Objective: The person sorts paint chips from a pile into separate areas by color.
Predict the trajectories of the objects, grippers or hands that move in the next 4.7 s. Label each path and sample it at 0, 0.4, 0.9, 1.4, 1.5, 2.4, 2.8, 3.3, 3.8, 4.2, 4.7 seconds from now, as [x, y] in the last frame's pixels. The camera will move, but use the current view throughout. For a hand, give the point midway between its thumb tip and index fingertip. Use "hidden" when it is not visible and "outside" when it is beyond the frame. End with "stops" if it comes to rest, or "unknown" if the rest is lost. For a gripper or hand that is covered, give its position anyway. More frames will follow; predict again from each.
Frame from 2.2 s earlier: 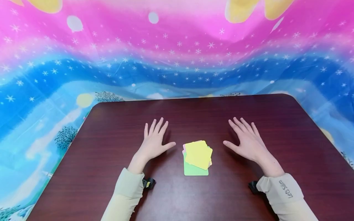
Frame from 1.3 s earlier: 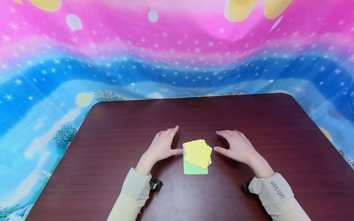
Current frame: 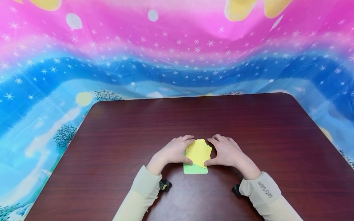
yellow paint chip: [199, 153] [199, 153] [199, 153] [199, 153] [199, 153] [199, 151] [198, 147] [197, 144] [196, 141] [195, 138] [197, 135]
left hand: [196, 152] [198, 153] [198, 152] [197, 153] [197, 153] [196, 151] [195, 148] [193, 144] [192, 141] [191, 139] [193, 135]
right hand: [208, 152] [206, 155] [207, 155] [207, 156] [207, 155] [207, 153] [206, 149] [206, 145] [204, 141] [203, 139] [204, 135]

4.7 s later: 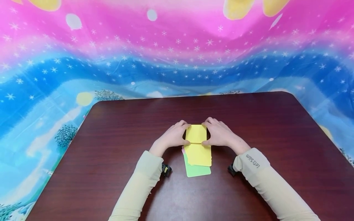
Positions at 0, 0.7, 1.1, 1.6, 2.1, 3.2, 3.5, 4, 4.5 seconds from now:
yellow paint chip: [196, 134] [196, 131] [196, 129] [195, 127] stops
left hand: [192, 134] [192, 131] [192, 129] [191, 127] [190, 127] [190, 129] [190, 133] [192, 138] [196, 144]
right hand: [203, 135] [203, 132] [203, 130] [202, 127] [202, 127] [203, 130] [205, 133] [205, 136] [206, 140]

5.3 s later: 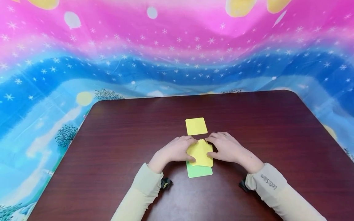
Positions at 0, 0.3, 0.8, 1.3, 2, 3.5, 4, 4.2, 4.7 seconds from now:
yellow paint chip: [201, 155] [201, 155] [201, 154] [201, 154] [200, 147] [197, 128] stops
left hand: [198, 151] [198, 153] [198, 155] [198, 155] [197, 148] [194, 129] stops
right hand: [209, 148] [208, 154] [209, 157] [209, 156] [209, 150] [204, 129] stops

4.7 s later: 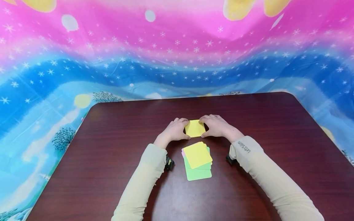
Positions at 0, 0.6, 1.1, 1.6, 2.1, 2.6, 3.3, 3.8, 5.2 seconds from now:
yellow paint chip: [197, 156] [197, 156] [197, 156] [197, 156] [197, 156] [197, 156] [198, 157] [198, 156] [194, 142]
left hand: [192, 129] [192, 128] [190, 130] [187, 136] [189, 144] [192, 152] [193, 157] [193, 156] [189, 143]
right hand: [202, 129] [201, 128] [203, 131] [205, 138] [206, 148] [206, 152] [205, 155] [205, 153] [202, 142]

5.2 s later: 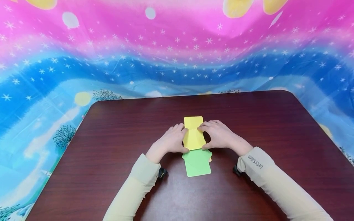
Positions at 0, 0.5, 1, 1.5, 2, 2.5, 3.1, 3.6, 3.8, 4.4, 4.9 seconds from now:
yellow paint chip: [194, 139] [194, 134] [194, 129] [194, 125] stops
left hand: [189, 141] [190, 136] [190, 129] [191, 125] [191, 124] [191, 125] [191, 126] [191, 126] [190, 128] [191, 132] [193, 136]
right hand: [202, 140] [202, 136] [202, 130] [202, 127] [202, 126] [202, 125] [201, 126] [202, 124] [204, 127] [206, 130] [207, 137]

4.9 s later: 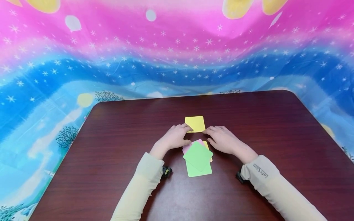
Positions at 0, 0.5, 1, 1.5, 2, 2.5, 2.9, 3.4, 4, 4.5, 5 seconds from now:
green paint chip: [198, 155] [198, 155] [198, 155] [198, 155] [199, 155] [199, 156] [199, 155] [201, 154] [207, 148] [213, 142] [216, 136]
left hand: [194, 136] [195, 140] [195, 146] [197, 151] [197, 152] [197, 155] [196, 157] [197, 155] [203, 148] [208, 142] [212, 135]
right hand: [207, 137] [207, 143] [209, 149] [206, 158] [207, 161] [208, 161] [210, 160] [210, 157] [215, 149] [220, 143] [223, 136]

